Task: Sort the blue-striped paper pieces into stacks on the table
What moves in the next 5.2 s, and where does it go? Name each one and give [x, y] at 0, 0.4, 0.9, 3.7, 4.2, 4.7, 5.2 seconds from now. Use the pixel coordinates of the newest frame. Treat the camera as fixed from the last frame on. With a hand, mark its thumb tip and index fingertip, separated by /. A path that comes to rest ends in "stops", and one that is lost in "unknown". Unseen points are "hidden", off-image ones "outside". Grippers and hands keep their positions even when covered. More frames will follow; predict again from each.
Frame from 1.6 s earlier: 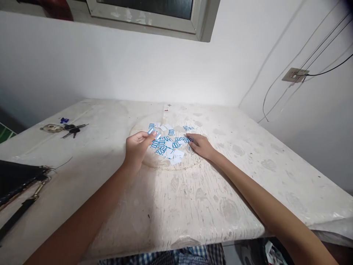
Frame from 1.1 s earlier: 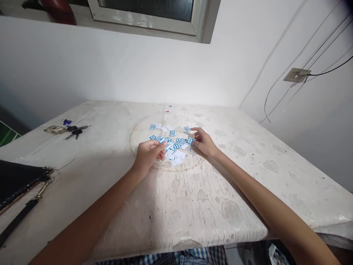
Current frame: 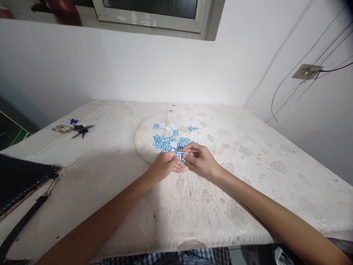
stack of blue-striped paper pieces: [180, 155] [175, 147] [177, 151] [201, 133] [198, 134] [182, 147] [182, 156]
blue-striped paper piece: [156, 126] [156, 126] [156, 126] [157, 124] [165, 118] hidden hidden
left hand: [185, 156]/[181, 162] [175, 145]/[175, 154] [180, 148]/[174, 156] [155, 127]/[155, 123] [162, 124]/[159, 122] [184, 150]/[172, 153] [178, 159]/[177, 160]
right hand: [182, 152]/[184, 152] [197, 144]/[192, 140] [196, 143]/[194, 135] [203, 133]/[207, 140] [200, 134]/[204, 140] [186, 148]/[188, 156] [187, 158]/[186, 160]

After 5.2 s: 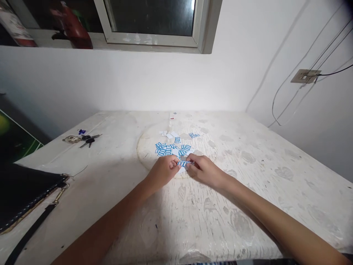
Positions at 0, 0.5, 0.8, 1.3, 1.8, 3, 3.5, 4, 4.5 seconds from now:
stack of blue-striped paper pieces: [184, 163] [182, 167] [185, 169] [186, 169] [185, 167] [184, 165] [176, 151] [166, 143] [166, 144]
blue-striped paper piece: [192, 135] [192, 135] [192, 135] [192, 135] [196, 137] [184, 155] hidden hidden hidden
left hand: [180, 167]/[179, 167] [179, 168]/[181, 170] [176, 170]/[179, 174] [172, 173]/[179, 175] [179, 169]/[179, 171] [179, 167]/[179, 171] [176, 155]/[170, 160] [167, 150]/[164, 154] [168, 150]/[163, 153]
right hand: [189, 165]/[187, 167] [189, 168]/[180, 166] [194, 155]/[188, 151] [196, 139]/[188, 135] [196, 140]/[193, 136] [192, 165]/[191, 160] unknown

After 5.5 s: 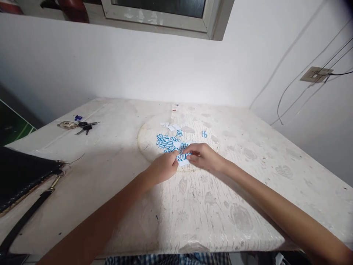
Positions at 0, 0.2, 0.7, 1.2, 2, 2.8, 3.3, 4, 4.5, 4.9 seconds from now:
stack of blue-striped paper pieces: [181, 157] [184, 158] [186, 158] [186, 157] [184, 158] [176, 149] [176, 149] [184, 159] [184, 158] [186, 156]
blue-striped paper piece: [204, 134] [204, 134] [204, 134] [204, 134] [187, 153] hidden hidden hidden hidden hidden
white-backed striped paper piece: hidden hidden [191, 145] [191, 145] hidden [190, 147] [191, 148] [188, 155] [187, 152] [193, 150]
left hand: [176, 160]/[177, 163] [177, 163]/[178, 163] [179, 162]/[179, 162] [180, 161]/[179, 162] [183, 167]/[180, 163] [173, 152]/[172, 151] [172, 152]/[172, 151] [179, 162]/[176, 165] [180, 156]/[178, 159] [184, 156]/[184, 158]
right hand: [189, 156]/[185, 157] [189, 158]/[184, 158] [198, 141]/[196, 137] [206, 137]/[203, 129] [188, 160]/[190, 159] [193, 150]/[187, 144] [196, 151]/[188, 143] [191, 158]/[181, 155] [194, 158]/[182, 156] [196, 153]/[189, 149]

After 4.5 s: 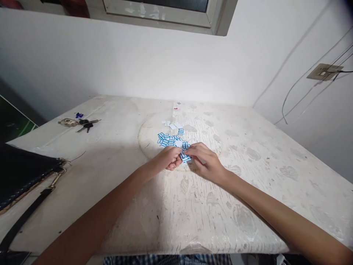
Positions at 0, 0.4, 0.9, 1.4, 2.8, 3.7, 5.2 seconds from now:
stack of blue-striped paper pieces: [185, 158] [187, 155] [187, 155] [187, 155] [183, 154] [172, 138] [187, 154]
white-backed striped paper piece: [189, 151] [195, 149] [197, 148] [191, 152] hidden hidden hidden
white-backed striped paper piece: hidden hidden hidden hidden [188, 160] [183, 160] [195, 149]
left hand: [182, 155]/[180, 158] [186, 155]/[185, 157] [190, 156]/[188, 152] [195, 162]/[193, 153] [184, 159]/[186, 152] [171, 142]/[171, 139] [186, 155]/[185, 153]
right hand: [196, 157]/[183, 155] [199, 152]/[191, 148] [196, 148]/[194, 146] [197, 154]/[193, 159] [193, 161]/[184, 153] [185, 169]/[180, 156] [192, 149]/[196, 151]

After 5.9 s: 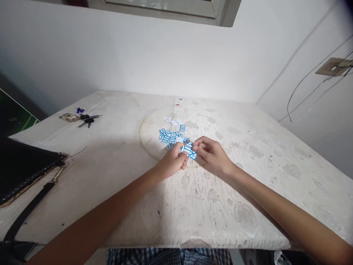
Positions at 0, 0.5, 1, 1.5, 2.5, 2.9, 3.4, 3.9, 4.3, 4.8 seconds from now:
stack of blue-striped paper pieces: [189, 151] [190, 155] [188, 154] [187, 157] [185, 157] [187, 156] [189, 158] stops
small bunch of white-backed paper pieces: hidden hidden [180, 139] [180, 139] [180, 139] [180, 139] [180, 139] [180, 138] [183, 139] [197, 141]
left hand: [189, 152]/[187, 151] [191, 157]/[191, 154] [185, 158]/[184, 156] [183, 159]/[175, 160] [176, 160]/[174, 164] [181, 157]/[177, 162] [182, 160]/[182, 162] [175, 164]/[182, 162] [176, 165]/[182, 162] [178, 163]/[182, 161]
right hand: [194, 146]/[194, 149] [193, 149]/[189, 142] [192, 157]/[185, 152] [194, 158]/[186, 155] [192, 158]/[183, 158] [193, 158]/[185, 157] [196, 151]/[194, 147] [179, 143]/[175, 138] [184, 140]/[179, 138] [198, 137]/[198, 136]

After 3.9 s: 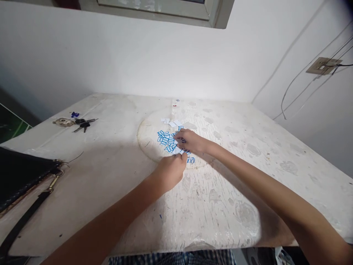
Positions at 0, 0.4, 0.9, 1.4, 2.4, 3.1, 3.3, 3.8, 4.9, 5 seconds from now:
small bunch of white-backed paper pieces: [179, 140] [182, 140] [196, 142] [196, 155] [190, 164] [191, 165] [191, 166] [193, 163] [190, 167] [190, 166]
left hand: [175, 166]/[182, 163] [176, 167]/[182, 164] [178, 165]/[182, 163] [185, 162]/[183, 159] stops
right hand: [179, 145]/[174, 140] [183, 142]/[179, 139] [197, 139]/[197, 137] [197, 150]/[198, 149] [193, 156]/[190, 158] [193, 157]/[192, 158] [192, 158]/[192, 159] [198, 155]/[197, 155] [199, 163]/[195, 168] [199, 164]/[195, 170]

